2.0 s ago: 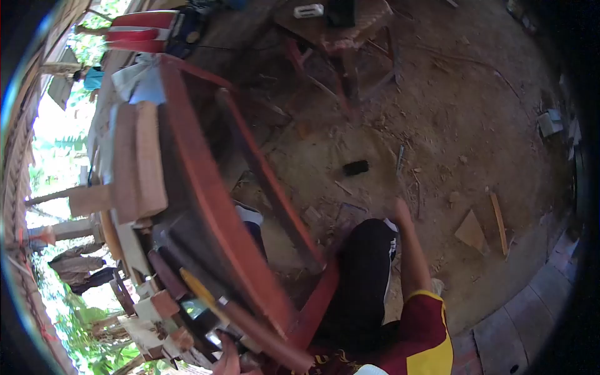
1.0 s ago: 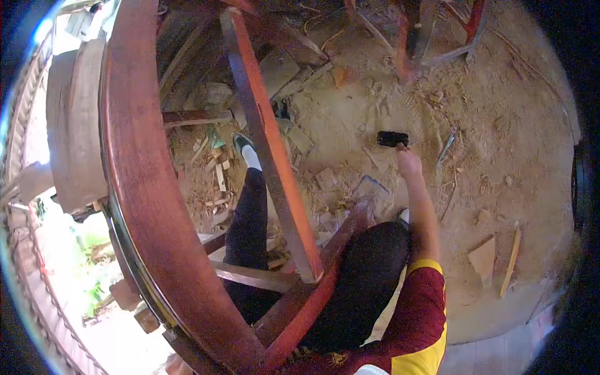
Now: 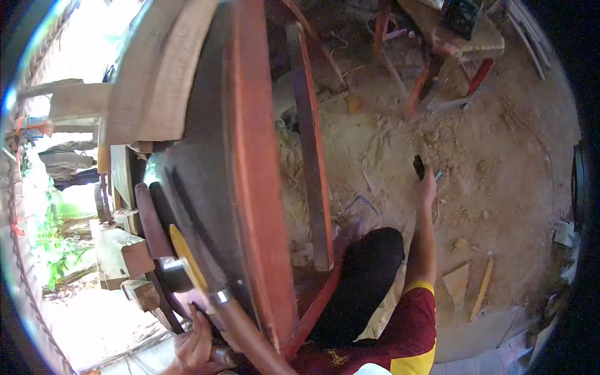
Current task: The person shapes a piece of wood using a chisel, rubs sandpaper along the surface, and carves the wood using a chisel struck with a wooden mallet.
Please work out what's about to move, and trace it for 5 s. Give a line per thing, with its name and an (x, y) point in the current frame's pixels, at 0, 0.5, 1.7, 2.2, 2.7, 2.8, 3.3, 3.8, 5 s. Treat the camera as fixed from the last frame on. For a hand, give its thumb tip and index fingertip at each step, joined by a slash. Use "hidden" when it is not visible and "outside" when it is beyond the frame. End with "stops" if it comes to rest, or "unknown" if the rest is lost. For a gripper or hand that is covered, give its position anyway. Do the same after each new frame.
black phone: (419, 167) (480, 77) (436, 29) stops
wide chisel with wooden handle: (217, 354) (200, 347) (202, 343) (199, 338) (182, 356) (172, 358) (101, 340) (91, 314) (99, 319)
long narrow chisel with reddish handle: (221, 298) (221, 298) (221, 298) (221, 298) (221, 298) (221, 298) (225, 303) (243, 294) (266, 270)
left hand: (223, 346)/(198, 317) (216, 344)/(204, 316) (214, 335)/(204, 312) (216, 341)/(203, 315) outside outside (97, 340)/(87, 330) (78, 306)/(80, 307) (102, 327)/(95, 320)
right hand: (421, 175)/(425, 166) (489, 83)/(491, 81) (459, 67)/(461, 71) (408, 267)/(408, 263) (389, 288)/(394, 281) (377, 322)/(384, 313) (210, 371)/outside (217, 360)/outside (235, 354)/(235, 365)

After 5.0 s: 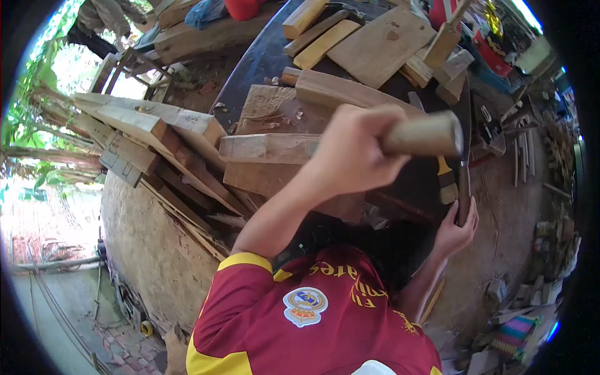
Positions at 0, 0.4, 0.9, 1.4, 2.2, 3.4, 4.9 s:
wide chisel with wooden handle: (389, 139) (378, 168) (373, 168) (384, 164) (226, 119) (210, 137) (214, 136)
long narrow chisel with reddish handle: (463, 169) (497, 226) (497, 245) (498, 223) (422, 217) (429, 189) (424, 137)
left hand: (405, 150)/(400, 135) (401, 188)/(397, 170) (393, 191)/(391, 171) (406, 180)/(403, 161) (246, 100)/(240, 120) (220, 127)/(223, 138) (213, 126)/(210, 139)
right hand: (460, 202)/(474, 197) (491, 222)/(489, 218) (476, 231)/(481, 234) (476, 217)/(480, 223) (403, 243)/(410, 218) (465, 227)/(461, 182) (453, 79)/(435, 90)

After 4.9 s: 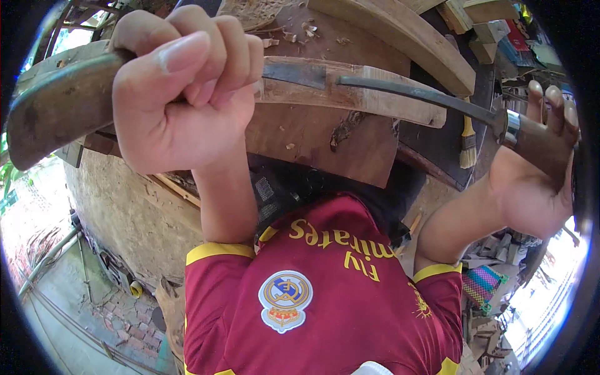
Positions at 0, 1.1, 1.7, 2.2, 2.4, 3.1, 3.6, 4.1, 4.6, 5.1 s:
wide chisel with wooden handle: (159, 82) (167, 70) (175, 71) (177, 61) (174, 61) (194, 104) (283, 182) (116, 194) (230, 135) (260, 152)
long narrow chisel with reddish handle: (506, 128) (525, 108) (530, 114) (548, 107) (524, 38) outside outside outside outside hidden
rolled purple-brown sandpaper: (454, 53) (454, 53) (454, 53) (454, 53) (454, 53) (454, 53) (454, 53) (489, 84) (370, 97) (387, 92)
curved wood piece with carved notch: (323, 86) (323, 86) (323, 86) (323, 86) (323, 86) (323, 86) (323, 86) (323, 86) (314, 90) (346, 114)
left hand: (154, 59)/(152, 91) (153, 55)/(152, 81) (154, 56)/(154, 78) (160, 46)/(156, 64) (164, 47)/(156, 64) (192, 97)/(174, 107) (320, 153)/(278, 162) (168, 136)/(156, 167) (240, 122)/(226, 120) (276, 153)/(260, 127)

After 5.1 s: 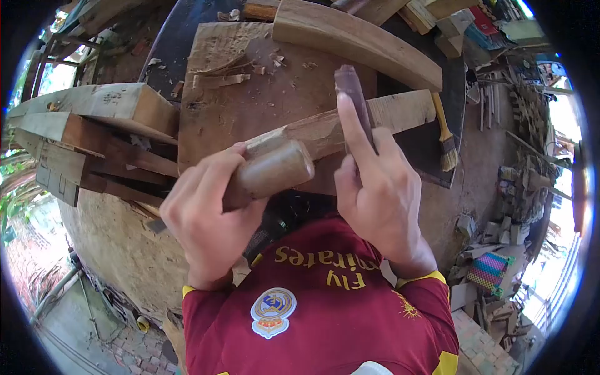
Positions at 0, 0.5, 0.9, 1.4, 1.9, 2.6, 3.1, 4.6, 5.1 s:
wide chisel with wooden handle: (244, 183) (236, 184) (231, 182) (235, 197) (234, 195) (233, 200) (236, 205) (255, 210) (268, 136)
rolled purple-brown sandpaper: (355, 108) (312, 149) (361, 119) (367, 123) (333, 134) (314, 160) (330, 132) (382, 188) (399, 181)
curved wood piece with carved notch: (321, 134) (335, 127) (325, 130) (331, 134) (346, 124) (337, 132) (342, 125) (345, 130) (346, 125)
left hand: (258, 181)/(240, 161) (259, 179)/(240, 162) (257, 176)/(236, 159) (272, 186)/(248, 168) (289, 183)/(255, 169) (290, 185)/(255, 168) (297, 186)/(257, 169) (287, 199)/(303, 166) (293, 161)/(332, 128)
right hand: (350, 166)/(351, 99) (334, 186)/(333, 137) (358, 167)/(364, 124) (358, 175)/(368, 131) (362, 179)/(363, 137) (361, 185)/(355, 144) (366, 177)/(369, 132) (402, 212)/(387, 170) (420, 197)/(407, 162)

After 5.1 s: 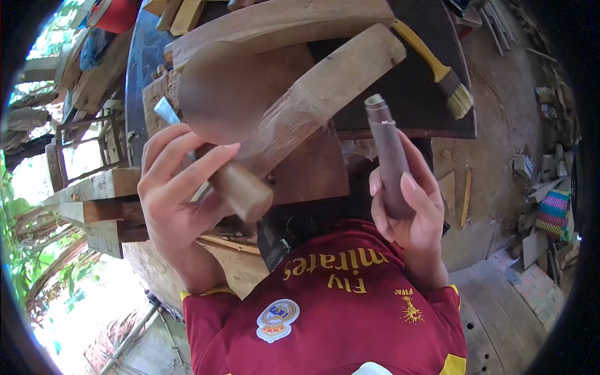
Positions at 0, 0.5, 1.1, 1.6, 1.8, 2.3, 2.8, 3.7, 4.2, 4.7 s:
wide chisel with wooden handle: (217, 165) (225, 105) (206, 86) stops
rolled purple-brown sandpaper: (389, 155) (326, 166) (255, 166) (263, 169) (249, 155) (250, 154) (235, 156) (234, 144) (250, 159) (233, 141)
curved wood piece with carved notch: (298, 111) (298, 111) (296, 130) (307, 127) (305, 130) (304, 128) (296, 126) (289, 125) (294, 126) (284, 135)
left hand: (227, 187)/(233, 145) (227, 162)/(198, 113) (252, 187)/(222, 140) (251, 194)/(219, 137) (250, 192)/(217, 143) (256, 193)/(222, 152) (249, 210)/(214, 145) (241, 191)/(211, 150) stops
right hand: (409, 173)/(387, 129) (337, 202)/(338, 144) (287, 203)/(257, 162) (284, 207)/(259, 158) (273, 200)/(246, 153) (270, 190)/(243, 136) (253, 179)/(227, 131) (257, 181)/(233, 140) (272, 190)/(241, 153) (259, 172)/(236, 131)

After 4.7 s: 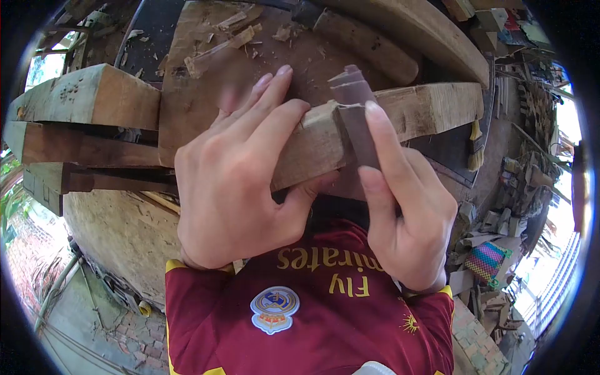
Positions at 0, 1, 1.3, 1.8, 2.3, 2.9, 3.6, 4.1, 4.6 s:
rolled purple-brown sandpaper: (359, 117) (356, 147) (427, 138) (422, 115) (414, 86) (415, 105) (419, 108) (406, 101) (384, 115)
curved wood piece with carved notch: (361, 127) (374, 119) (381, 119) (409, 110) (417, 109) (402, 112) (410, 107) stops
left hand: (312, 173)/(304, 102) (311, 174)/(305, 103) (310, 173)/(302, 97) (360, 145)/(358, 83) (357, 144)/(362, 80) (353, 144)/(342, 83) (350, 144)/(333, 82) (357, 144)/(342, 82) (359, 145)/(341, 83)
right hand: (375, 170)/(380, 112) (362, 195)/(380, 139) (418, 171)/(445, 133) (417, 158)/(437, 116) (419, 149)/(433, 105) (406, 168)/(425, 122) (411, 162)/(440, 116) (400, 165)/(425, 119) (398, 180)/(414, 133)

